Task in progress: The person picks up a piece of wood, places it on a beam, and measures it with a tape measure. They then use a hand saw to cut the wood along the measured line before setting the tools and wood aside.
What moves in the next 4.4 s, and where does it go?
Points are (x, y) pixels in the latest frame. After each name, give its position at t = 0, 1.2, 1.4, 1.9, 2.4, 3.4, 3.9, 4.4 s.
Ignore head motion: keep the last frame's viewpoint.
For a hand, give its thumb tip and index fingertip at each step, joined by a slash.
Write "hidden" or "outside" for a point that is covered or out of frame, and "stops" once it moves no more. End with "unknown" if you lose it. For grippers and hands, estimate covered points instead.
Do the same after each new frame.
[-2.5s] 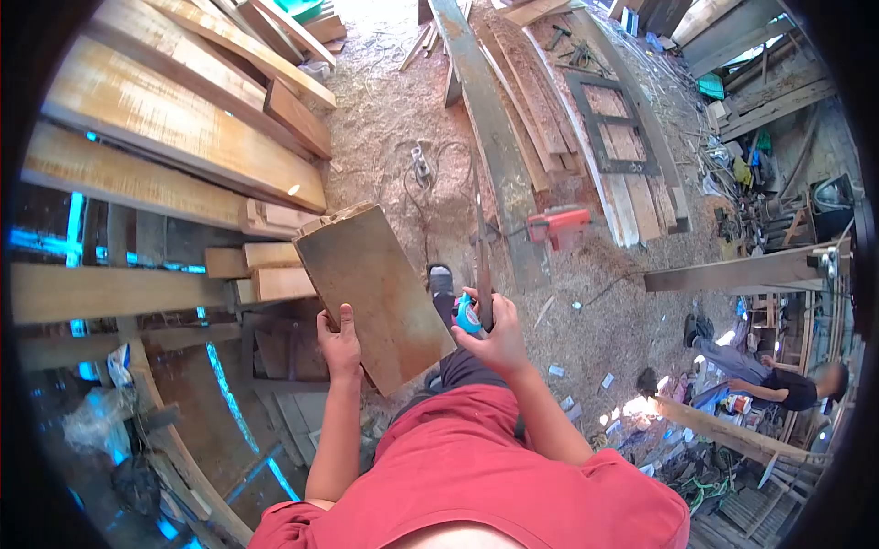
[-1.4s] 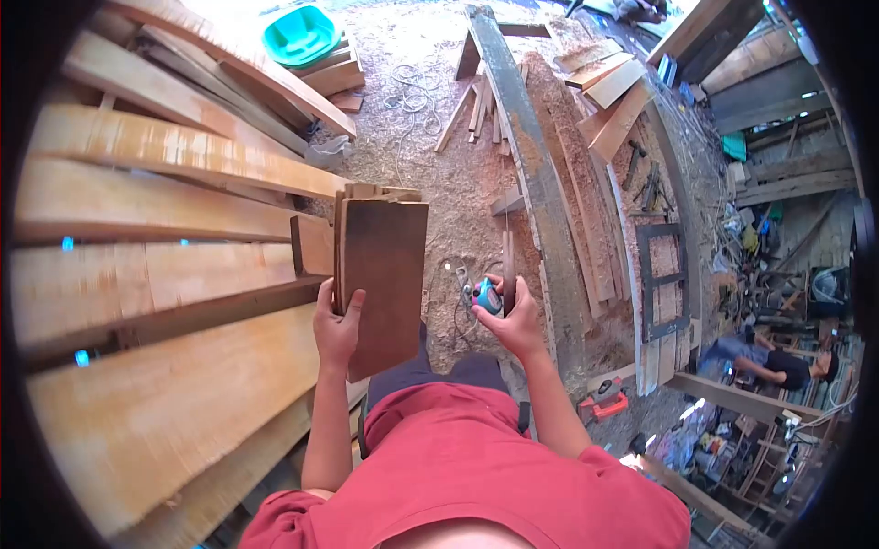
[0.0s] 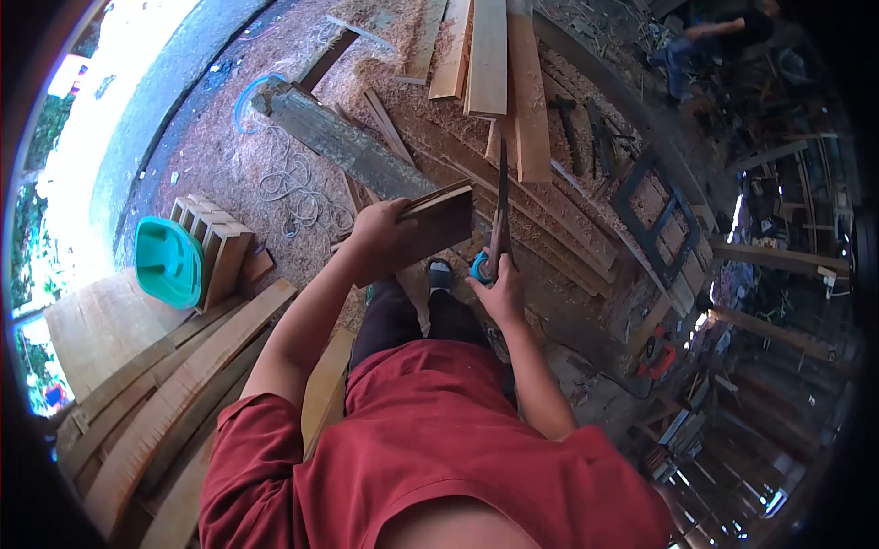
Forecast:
plywood board, white on one face and brown on the other: (419, 233) (457, 233) stops
stack of brown plywood pieces: (429, 206) hidden hidden hidden (463, 238) stops
hand saw with wooden handle: (501, 213) (548, 272) (555, 273) (554, 269) (571, 294) (580, 167) (585, 135) (583, 164)
blue and pink tape measure: (481, 268) (507, 286) (516, 287) stops
left hand: (414, 222)/(408, 205) (477, 219)/(480, 209) (480, 218)/(483, 206) (484, 218)/(481, 206) (481, 216)/(482, 205) (503, 218)/(498, 215) stops
right hand: (467, 277)/(489, 256) (499, 280)/(521, 282) (508, 282)/(525, 288) (517, 281)/(526, 293) (546, 310)/(548, 316) (564, 203)/(570, 196) (573, 163)/(579, 155) (534, 266)/(547, 257)

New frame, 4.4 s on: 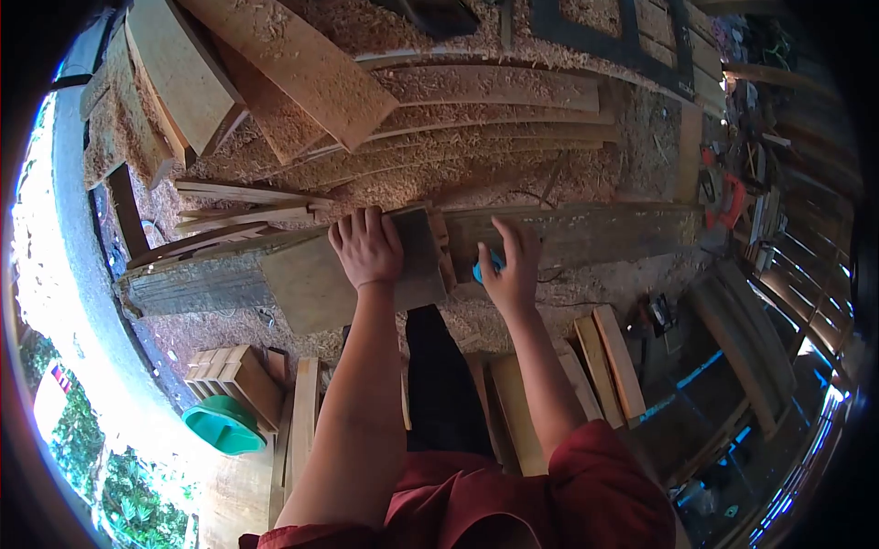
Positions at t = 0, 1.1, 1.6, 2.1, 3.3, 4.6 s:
blue and pink tape measure: (485, 269) (451, 277) (457, 271) (489, 295) (425, 290) (331, 262)
left hand: (385, 216)/(377, 215) (294, 297)/(269, 288) (285, 312)/(266, 298) (240, 332)/(236, 312) (277, 302)/(285, 305) (267, 294)/(268, 284)
right hand: (481, 246)/(491, 221) (422, 286)/(438, 274) (415, 276)/(438, 263) (481, 291)/(473, 280) (394, 310)/(393, 288) (284, 282)/(298, 255)

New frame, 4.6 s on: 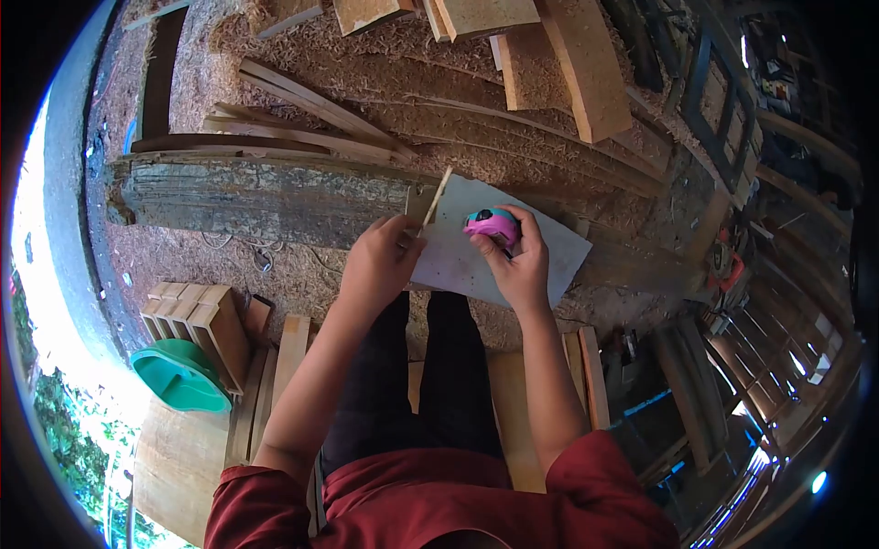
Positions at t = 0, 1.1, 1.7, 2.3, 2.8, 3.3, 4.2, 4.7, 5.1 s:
blue and pink tape measure: (492, 228) (533, 265) (530, 255) (537, 252) (586, 280) (578, 281) (572, 293) (547, 273) (543, 267)
left hand: (427, 243)/(421, 230) (423, 213)/(410, 219) (431, 204)/(417, 204) (465, 235)/(465, 214) (503, 241)/(472, 215) (512, 237)/(471, 213) (502, 237)/(468, 215) (451, 259)/(427, 239) (425, 271)/(401, 260)
right hand: (471, 236)/(493, 211) (509, 257)/(525, 249) (515, 248)/(530, 247) (530, 247)/(550, 250) (584, 278)/(595, 277) (580, 280)/(592, 275) (570, 301)/(586, 292) (541, 283)/(557, 270) (524, 277)/(540, 260)

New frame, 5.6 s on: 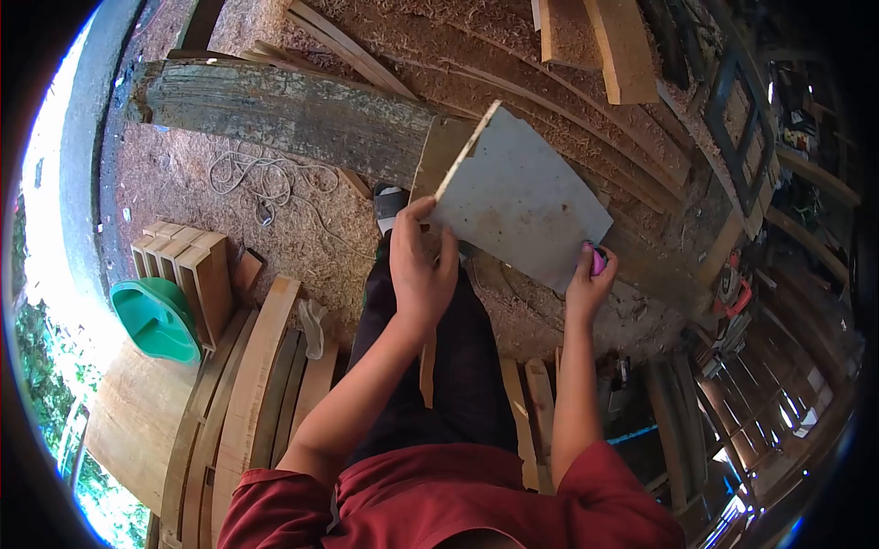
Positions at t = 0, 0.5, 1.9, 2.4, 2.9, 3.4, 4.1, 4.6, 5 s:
plywood board, white on one face and brown on the other: (519, 199) (518, 200) (623, 246) (629, 247) (663, 285) (630, 255) stops
hand saw with wooden handle: hidden hidden (681, 46) (681, 46) (681, 46) (681, 46) (681, 46) (681, 46) (673, 27)
blue and pink tape measure: (596, 259) (597, 263) (677, 298) stops
left hand: (445, 229)/(434, 205) (451, 213)/(439, 195) (617, 302)/(656, 251) (660, 249)/(664, 226) (705, 272)/(686, 260) (672, 248)/(662, 236) (678, 241)/(680, 227) (646, 168)/(634, 155) (643, 144)/(635, 136)
right hand: (585, 245)/(595, 247) (592, 249)/(597, 251) (683, 299)/(691, 298) (667, 310)/(673, 308) (684, 321)/(690, 315) (677, 306)/(692, 303) (686, 296)/(701, 291) (680, 167)/(692, 147) (666, 72)/(680, 58)

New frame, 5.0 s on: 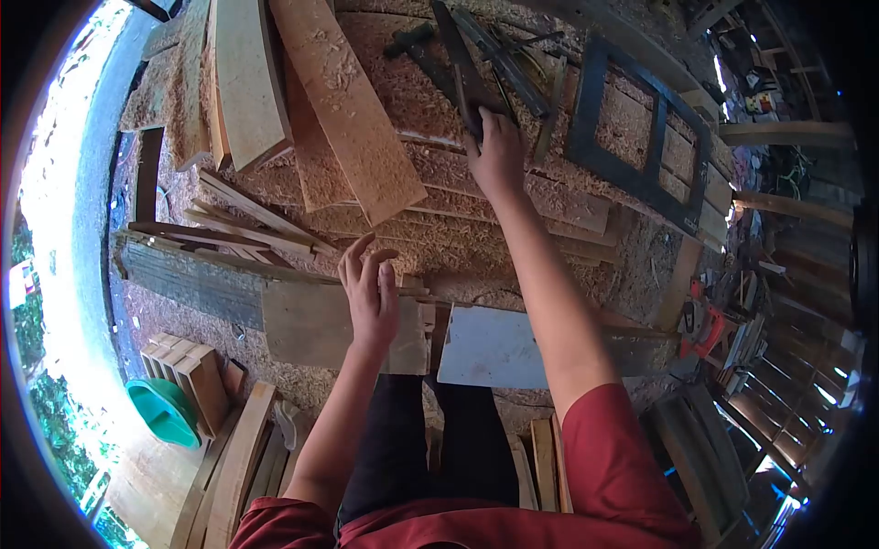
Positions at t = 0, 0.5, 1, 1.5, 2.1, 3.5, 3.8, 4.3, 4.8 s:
plywood board, white on one face and brown on the other: (505, 349) (505, 349) (507, 343) (506, 329) stops
hand saw with wooden handle: (464, 75) (551, 188) (625, 398) (608, 412) (612, 409) (615, 395) (617, 391) (610, 392) (606, 386)
left hand: (387, 264)/(392, 253) (477, 314)/(481, 300) (578, 353)/(581, 319) (578, 330)/(575, 309) (579, 330)/(587, 304) (581, 323)/(588, 296) stops
right hand: (468, 137)/(481, 109) (538, 263)/(554, 246) (601, 451)/(607, 444) (593, 453)/(592, 452) (603, 438)/(607, 429) (614, 431)/(614, 410) (615, 429)/(615, 408) (608, 430)/(608, 409) (603, 428)/(607, 405)

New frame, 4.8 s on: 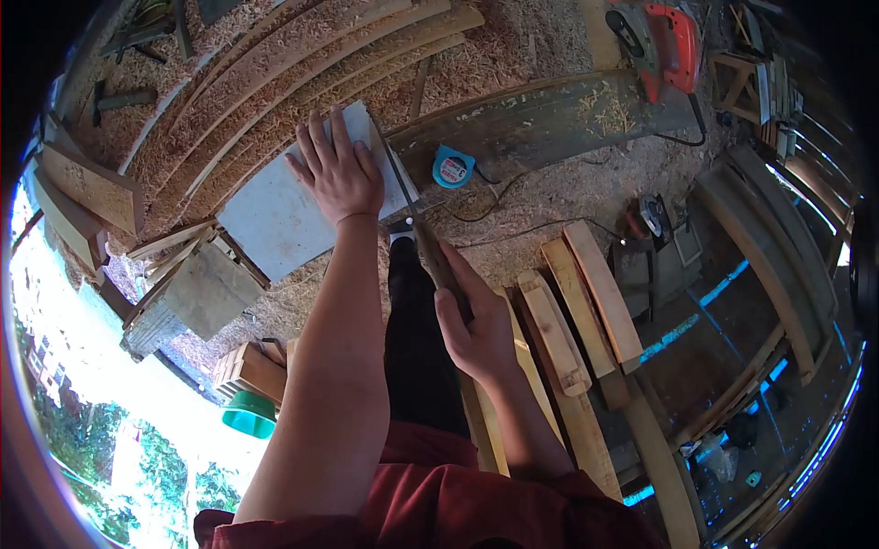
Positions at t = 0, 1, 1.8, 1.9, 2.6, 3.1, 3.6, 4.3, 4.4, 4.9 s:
hand saw with wooden handle: (413, 217) (410, 181) (481, 111) (478, 107) (477, 114) stops
blue and pink tape measure: (453, 167) (453, 167) (453, 167) (453, 167) (453, 167) (390, 195) (260, 250) (251, 233) (254, 232) (278, 200)
left hand: (357, 142)/(332, 107) (355, 142)/(331, 107) (352, 147)/(326, 115) (353, 148)/(326, 117) (350, 189)/(331, 156) (274, 248)/(276, 231) (234, 254)/(247, 254) (208, 255)/(208, 258) (209, 253)/(207, 255) (221, 249)/(196, 233)
right hand: (438, 293)/(446, 245) (440, 257)/(446, 213) (502, 182)/(494, 155) (502, 180)/(498, 150) (490, 191)/(506, 151) (379, 226)/(378, 184) (248, 283)/(235, 251) (238, 248)/(251, 231) (243, 240)/(258, 225) (251, 213)/(265, 204)

